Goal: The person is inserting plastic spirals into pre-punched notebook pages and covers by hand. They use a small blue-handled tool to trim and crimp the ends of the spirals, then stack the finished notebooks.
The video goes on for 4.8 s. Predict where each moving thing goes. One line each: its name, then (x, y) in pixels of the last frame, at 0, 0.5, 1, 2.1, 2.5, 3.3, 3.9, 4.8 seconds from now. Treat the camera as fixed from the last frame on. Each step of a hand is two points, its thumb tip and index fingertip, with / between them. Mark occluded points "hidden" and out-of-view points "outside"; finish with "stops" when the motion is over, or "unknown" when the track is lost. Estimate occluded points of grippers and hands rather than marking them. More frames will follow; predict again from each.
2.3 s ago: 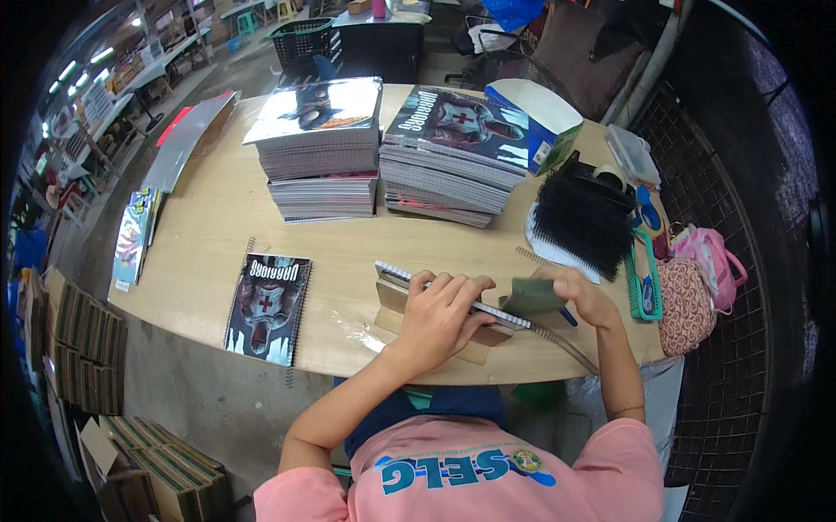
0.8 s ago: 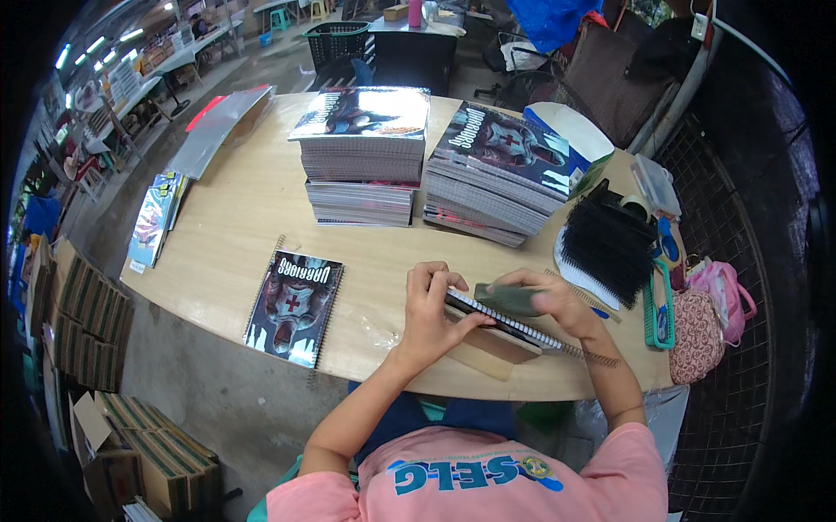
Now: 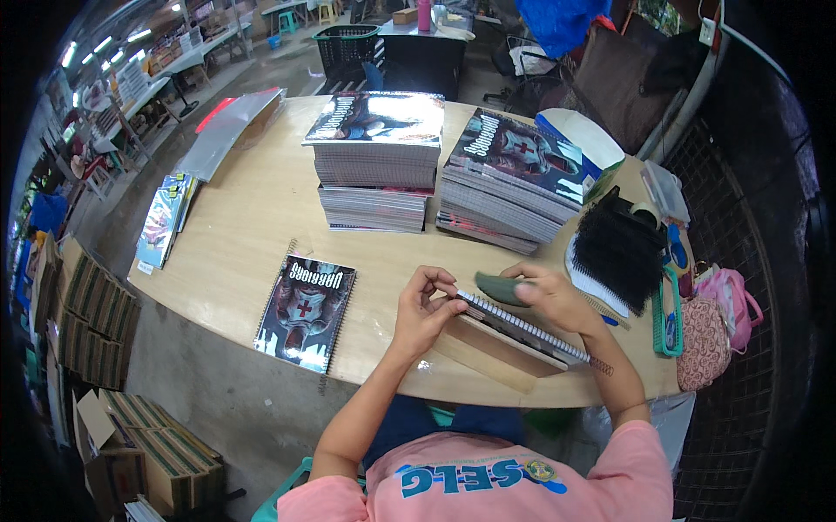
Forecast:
Warriors notebook: (512, 331) (517, 334) (516, 329) (529, 329) (356, 252) (306, 310) stops
Warriors notebook: (519, 151) (519, 151) (519, 151) (519, 151) (519, 151) (519, 151) (521, 146) (431, 251)
blue-handled pliers: (606, 317) (585, 320) (588, 292) (584, 317) (574, 326) (571, 323) (596, 329) (596, 329)
wooden notebook stand: (494, 354) (494, 354) (494, 354) (494, 354) (494, 354) (494, 354) (502, 328) (502, 332)
black plastic spiral: (533, 330) (530, 331) (531, 327) (542, 324) (291, 242) (341, 319) stops
left hand: (464, 303)/(450, 278) (468, 310)/(462, 293) (469, 301)/(468, 288) (474, 300)/(465, 284) (289, 286)/(252, 257) (266, 340)/(252, 323) (486, 132)/(463, 105) (383, 239)/(372, 213)
right hand: (516, 288)/(504, 290) (582, 328)/(598, 305) (577, 298)/(590, 268) (580, 316)/(587, 304) (572, 329)/(583, 311) (571, 329)/(585, 309) (536, 345)/(556, 318) (474, 274)/(479, 259)

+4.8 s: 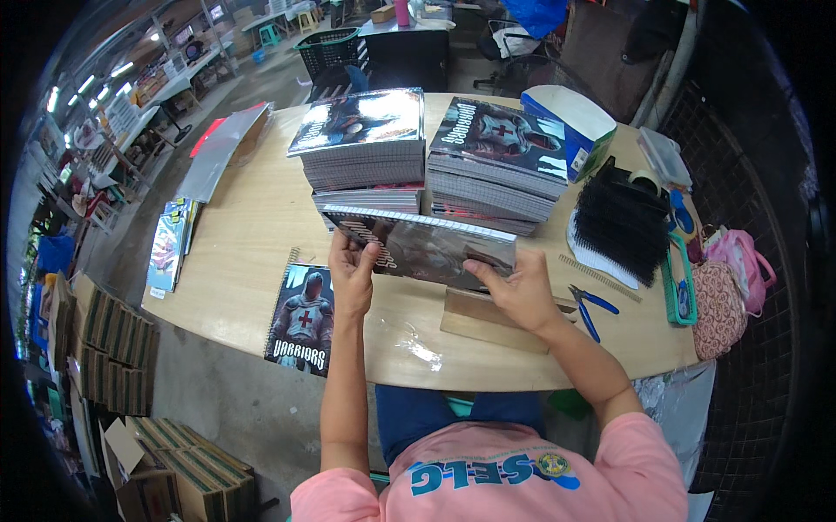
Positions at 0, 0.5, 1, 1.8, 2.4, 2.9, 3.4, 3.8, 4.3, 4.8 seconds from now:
Warriors notebook: (423, 247) (434, 256) (494, 300) (477, 300) (474, 301) (477, 303) (484, 301) (485, 301) (491, 302) (510, 304)
dark green rubber pad: (494, 264) (494, 264) (494, 264) (494, 264) (494, 264) (490, 263) (588, 301) (572, 298) (539, 270) (544, 265)
black plastic spiral: (600, 277) (600, 277) (600, 277) (583, 297) (579, 310) (584, 329) (583, 323) (592, 333) (566, 316) (563, 309)
left hand: (377, 240)/(364, 217) (394, 252)/(378, 224) (455, 307)/(431, 268) (543, 308)/(544, 300) (542, 312)/(539, 307) (557, 331)/(557, 312) (527, 315)/(523, 306) (525, 314)/(524, 294) (508, 307)/(493, 275) (493, 299)/(457, 281)
right hand: (467, 265)/(471, 249) (475, 275)/(480, 259) (556, 318)/(538, 291) (567, 306)/(565, 296) (559, 321)/(561, 301) (486, 269)/(517, 251) (610, 301)/(571, 290) (585, 294)/(550, 284) (544, 286)/(539, 263) (551, 270)/(533, 256)

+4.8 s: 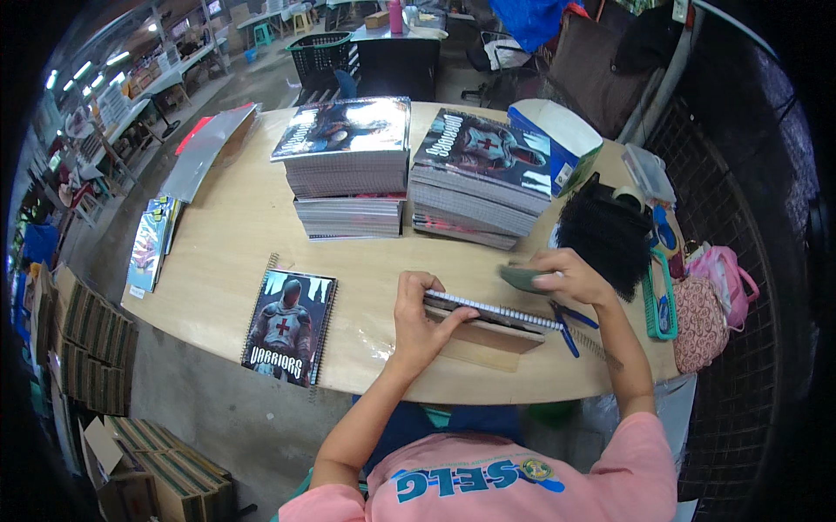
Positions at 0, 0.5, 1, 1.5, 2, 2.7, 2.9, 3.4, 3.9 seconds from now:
dark green rubber pad: (525, 278) (518, 287) (524, 296) (508, 285) (485, 279) (464, 267) stops
blue-handled pliers: (568, 324) (568, 324) (568, 324) (568, 324) (568, 324) (563, 317) (563, 316) (472, 253) (451, 284)
black plastic spiral: (542, 322) (535, 323) (532, 327) (521, 316) (505, 311) (496, 311) (491, 309) (497, 307) (500, 305)
left hand: (472, 311)/(436, 291) (472, 310)/(436, 287) (464, 306)/(440, 290) (460, 302)/(437, 285) (427, 292)/(417, 280) (434, 297)/(422, 283) (435, 293)/(428, 281) (434, 288)/(430, 274) (441, 287)/(435, 273)
right hand: (532, 283)/(513, 268) (540, 275)/(507, 274) (555, 287)/(511, 292) (529, 279)/(494, 278) (501, 270)/(475, 267) (496, 293)/(495, 261) (561, 328)/(575, 311) (486, 267)/(469, 244) (473, 296)/(477, 267)

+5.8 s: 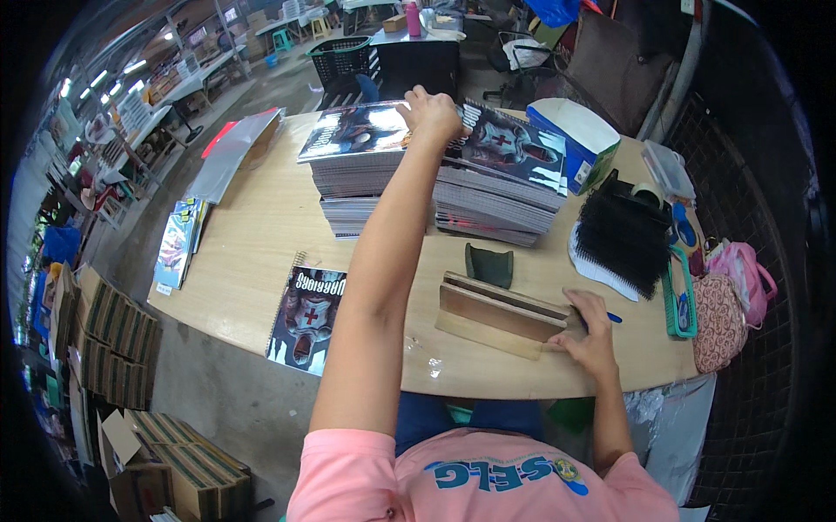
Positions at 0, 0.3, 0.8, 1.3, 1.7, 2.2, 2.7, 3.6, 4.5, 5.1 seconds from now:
Warriors notebook: (507, 141) (558, 148) (414, 248) (400, 249) (409, 251) (506, 296) (485, 295) (488, 295) (483, 294) (488, 301)
dark green rubber pad: (490, 266) (490, 266) (490, 266) (490, 266) (490, 266) (490, 266) (490, 266) (490, 266) (490, 266) (567, 269)
black plastic spiral: hidden hidden hidden hidden hidden hidden (617, 288) (587, 317) (579, 316) (574, 336)
left hand: (467, 131)/(440, 108) (480, 125)/(449, 112) (377, 239)/(375, 223) (369, 239)/(363, 219) (391, 255)/(369, 222) (462, 307)/(446, 262) (537, 316)/(547, 292) (544, 315)/(546, 305) (556, 328)/(560, 308) (539, 325)/(537, 310)
right hand: (553, 336)/(571, 292) (600, 245)/(637, 199) (455, 262)/(458, 249) (445, 262)/(442, 244) (453, 266)/(451, 248) (564, 328)/(547, 296) (597, 272)/(599, 261) (568, 321)/(567, 310) (552, 274)/(550, 267) (557, 290)/(545, 264)

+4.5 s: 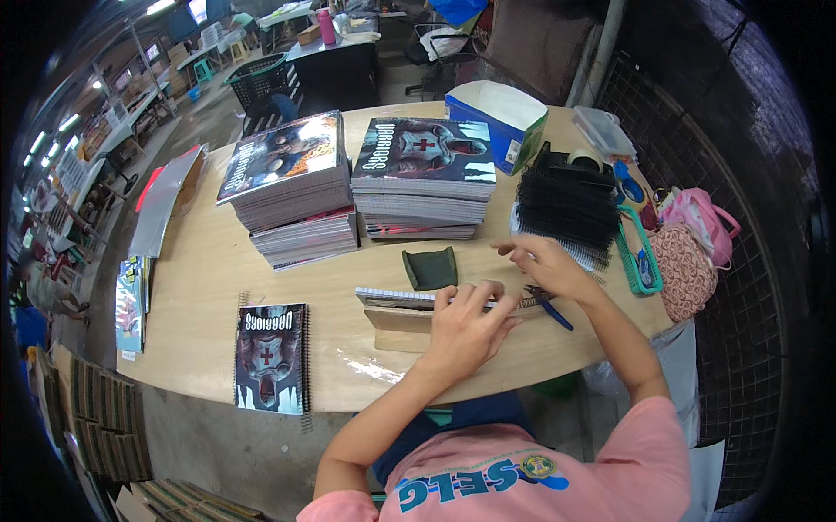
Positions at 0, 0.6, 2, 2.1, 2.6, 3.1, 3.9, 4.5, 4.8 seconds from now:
Warriors notebook: (428, 300) (435, 306) (460, 315) (461, 312) (458, 313) (458, 309) stops
dark green rubber pad: (430, 268) (511, 257) (510, 297) (490, 269) (474, 266) (441, 265) (424, 274) stops
blue-handled pliers: (547, 304) (547, 304) (547, 304) (547, 304) (547, 304) (547, 304) (562, 244) (414, 269) (485, 239)
black plastic spiral: (533, 301) (533, 323) (531, 327) (513, 313) (480, 307) (476, 302) stops
left hand: (512, 318)/(512, 298) (493, 319)/(488, 305) (469, 313)/(423, 296) (468, 313)/(424, 296) (415, 302)/(391, 286) (401, 294)/(383, 276) (407, 289)/(401, 274) (407, 286)/(402, 273) (412, 287)/(392, 265)
right hand: (497, 265)/(494, 256) (506, 279)/(489, 254) (511, 288)/(495, 272) (499, 289)/(491, 269) (480, 276)/(461, 269) (442, 270)/(426, 265) (547, 263)/(551, 232) (433, 278)/(412, 257) (479, 263)/(477, 236)

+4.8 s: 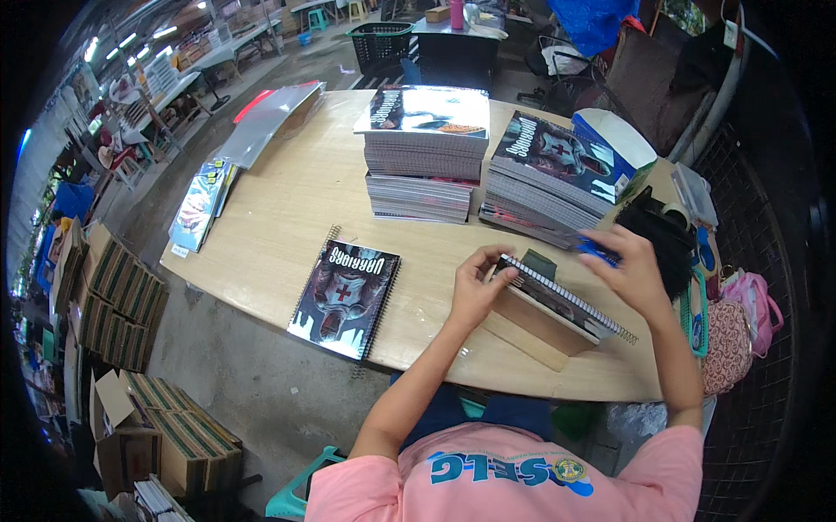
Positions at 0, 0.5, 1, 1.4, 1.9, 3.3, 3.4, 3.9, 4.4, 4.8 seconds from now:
Warriors notebook: (558, 300) (572, 312) (577, 313) (493, 232) (353, 295) (346, 293) stops
Warriors notebook: (555, 154) (555, 154) (555, 154) (555, 154) (555, 154) (621, 188) (573, 191) (484, 237) (462, 240) (500, 246)
blue-handled pliers: (596, 249) (612, 320) (616, 329) (611, 325) (612, 320) (634, 316) stops
black plastic spiral: (570, 298) (579, 308) (587, 306) (465, 310) (380, 309) stops
left hand: (515, 272)/(501, 246) (543, 289)/(561, 269) (576, 285)/(583, 262) (414, 189)/(424, 159) (310, 272)/(308, 268) (545, 165)/(530, 130) (498, 193)/(483, 163) (442, 240)/(430, 220) (426, 242)/(413, 222) (475, 270)/(442, 224)
right hand: (585, 269)/(587, 245) (605, 334)/(616, 310) (608, 333)/(619, 310) (607, 331)/(619, 311) (604, 336)/(623, 310) (639, 251)/(660, 211) (597, 240)/(606, 220) (525, 259)/(533, 247) (508, 262)/(508, 241) (546, 269)/(546, 246)

